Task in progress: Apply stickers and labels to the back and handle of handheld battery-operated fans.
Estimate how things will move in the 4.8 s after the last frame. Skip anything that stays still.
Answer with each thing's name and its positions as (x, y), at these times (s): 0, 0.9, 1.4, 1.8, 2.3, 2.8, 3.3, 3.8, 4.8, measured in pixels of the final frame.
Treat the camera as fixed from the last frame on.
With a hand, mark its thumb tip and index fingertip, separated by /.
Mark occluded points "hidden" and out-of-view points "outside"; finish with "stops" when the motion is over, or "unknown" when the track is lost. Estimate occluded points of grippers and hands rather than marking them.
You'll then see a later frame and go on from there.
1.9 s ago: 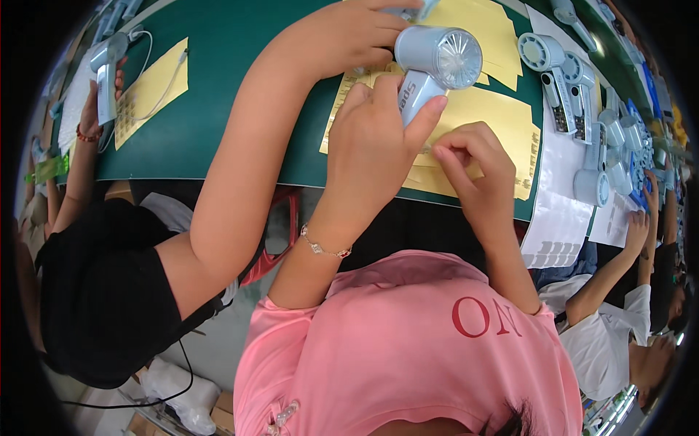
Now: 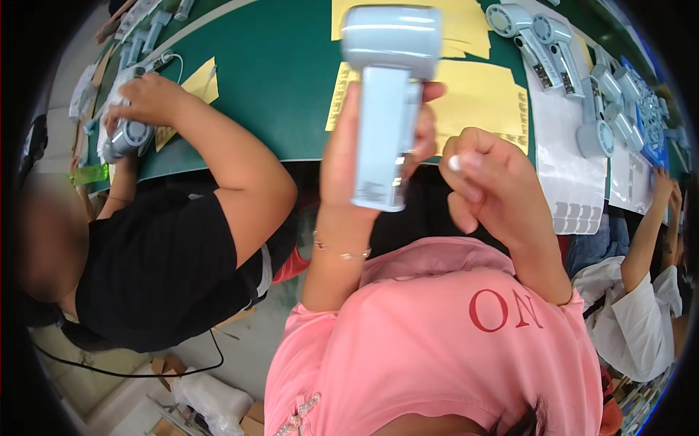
light blue handheld fan: (387, 104) (294, 60) stops
light blue handheld fan: hidden outside (357, 52) (375, 61) (385, 65) (367, 66) (416, 95) (413, 102) (401, 115)
small clear printed label: hidden hidden hidden hidden (419, 123) (420, 144) (422, 182) (418, 186) (397, 209)
left hand: (348, 78)/(428, 83) (451, 68)/(435, 43) (355, 53)/(394, 46) (381, 72)/(368, 82) (395, 81)/(376, 87) (357, 64)/(377, 77) (370, 77)/(434, 85) (364, 83)/(433, 87) (344, 93)/(432, 106)

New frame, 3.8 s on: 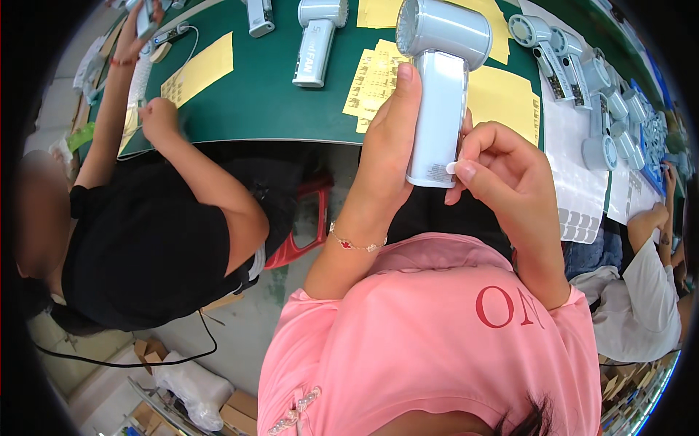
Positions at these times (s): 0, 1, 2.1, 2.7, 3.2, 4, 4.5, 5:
light blue handheld fan: (440, 89) (430, 98) (390, 71) (395, 55) (493, 100) (473, 106) (473, 123) (473, 126)
small clear printed label: (439, 172) (417, 193) hidden hidden hidden hidden hidden hidden
left hand: (396, 63)/(460, 79) (378, 68)/(460, 95) (391, 80)/(384, 93) (370, 54)/(408, 50) (474, 72)/(502, 97) (479, 73)/(491, 93) (450, 77)/(488, 104) (465, 84)/(497, 109)
right hand: (460, 166)/(462, 161) (506, 149)/(515, 123) (445, 88)/(453, 88) (581, 227)/(588, 216) (579, 222)/(586, 212) (583, 230)/(587, 225) (518, 219)/(527, 210) (509, 211)/(520, 203)

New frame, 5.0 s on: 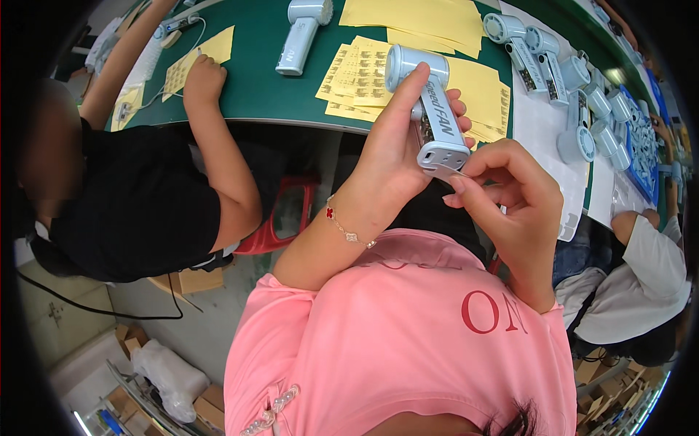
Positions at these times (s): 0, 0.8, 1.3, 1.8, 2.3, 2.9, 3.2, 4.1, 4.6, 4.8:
light blue handheld fan: (430, 107) (433, 112) (431, 111) (429, 113) (427, 116) (424, 116) (382, 36) (300, 25) stops
light blue handheld fan: (575, 74) (575, 74) (575, 74) (575, 74) (575, 74) (575, 74) (575, 74) (557, 37) (447, 85) (461, 102)
left hand: (419, 67)/(457, 93) (420, 70)/(456, 96) (417, 70)/(452, 95) (416, 76)/(449, 98) (412, 75)/(448, 96) (406, 76)/(453, 98) (390, 20)/(396, 34) (477, 38)/(517, 75) (438, 53)/(482, 84) (453, 68)/(496, 99)
right hand: (459, 179)/(469, 170) (459, 180)/(472, 172) (456, 180)/(469, 173) (453, 172)/(468, 173) (452, 175)/(470, 168) (441, 165)/(438, 130) (489, 48)/(458, 41) (571, 68)/(572, 39) (572, 224)/(578, 215) (565, 222)/(573, 216)

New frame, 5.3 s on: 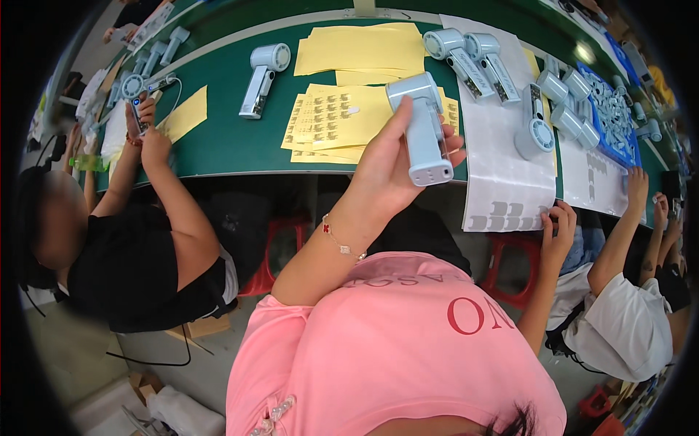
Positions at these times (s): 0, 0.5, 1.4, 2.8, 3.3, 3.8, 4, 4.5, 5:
light blue handheld fan: (422, 125) (416, 105) (394, 113) (388, 139) (379, 147) (381, 143) (379, 143) (386, 146) (363, 113)
left hand: (405, 97)/(441, 112) (425, 128)/(407, 104) (385, 100)/(419, 109) (380, 118)/(399, 122) (375, 122)/(398, 128) (382, 123)/(403, 129) (379, 124)/(402, 128) (380, 131)/(413, 130) (344, 94)/(383, 110)
right hand: (548, 215)/(552, 209) (543, 223)/(548, 214) (548, 224)/(552, 221) (414, 192)/(419, 180) (407, 190)/(415, 181) (409, 185)/(418, 179) (408, 183)/(420, 165) (408, 187)/(404, 151) (381, 182)/(360, 158)

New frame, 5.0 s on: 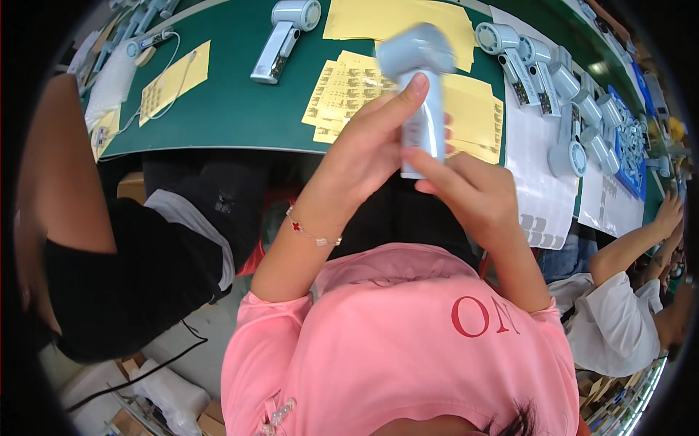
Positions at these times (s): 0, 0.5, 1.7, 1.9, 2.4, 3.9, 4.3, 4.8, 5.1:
light blue handheld fan: (419, 96) (378, 69) (404, 93) (405, 93) (396, 96) (320, 39) stops
light blue handheld fan: (568, 147) (568, 147) (568, 147) (568, 147) (568, 147) (533, 91) (326, 68) (373, 67) (376, 68)
left hand: (411, 72)/(439, 96) (394, 64)/(362, 75) (367, 47)/(449, 73) (368, 50)/(454, 78) (357, 52)/(443, 75) (426, 70)/(464, 98) (300, 49)/(348, 52) (365, 53)/(364, 76) (373, 54)/(363, 78)
right hand: (429, 179)/(417, 150) (407, 101)/(412, 86) (423, 155)/(420, 151) (427, 162)/(423, 157) (419, 165)/(421, 158) (536, 127)/(564, 78) (421, 117)/(425, 104) (418, 92)/(423, 93) (407, 85)/(414, 87)

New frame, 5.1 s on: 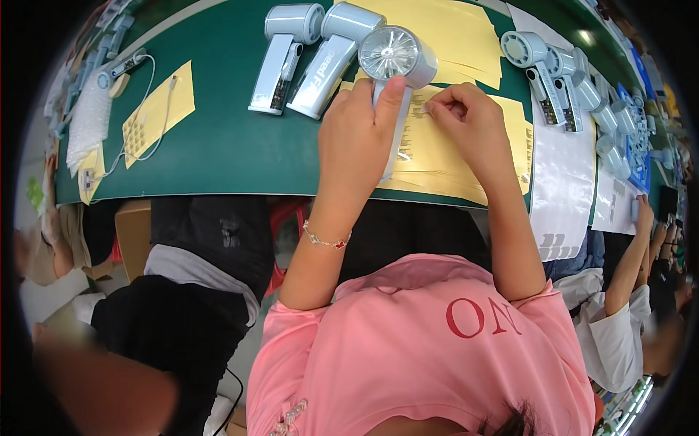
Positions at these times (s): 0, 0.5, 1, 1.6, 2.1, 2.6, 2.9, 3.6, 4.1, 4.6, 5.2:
light blue handheld fan: (394, 85) (399, 78) (441, 147) (475, 182) (472, 187) (445, 204) (447, 193) (451, 204) (443, 199) (433, 196) (427, 208)
small clear printed label: hidden hidden (440, 216) (445, 237) (442, 240) (441, 244) (440, 247) (438, 253) (429, 250) (424, 255) (424, 260)
left hand: (401, 79)/(382, 101) (415, 85)/(383, 102) (370, 71)/(454, 101) (409, 94)/(475, 119) (410, 103)/(475, 125) (366, 128)/(445, 108) (354, 119)/(444, 116) (368, 110)/(455, 121) (363, 114)/(451, 125) (350, 131)/(445, 132) (352, 159)/(437, 130)
right hand: (431, 106)/(438, 107) (432, 115)/(438, 112) (462, 213)/(461, 203) (465, 233)/(467, 224) (459, 238)/(469, 236) (524, 189)/(532, 179) (490, 230)/(503, 196) (457, 245)/(457, 237) (444, 244)/(452, 238) (433, 252)/(453, 248) (433, 254)/(451, 250)

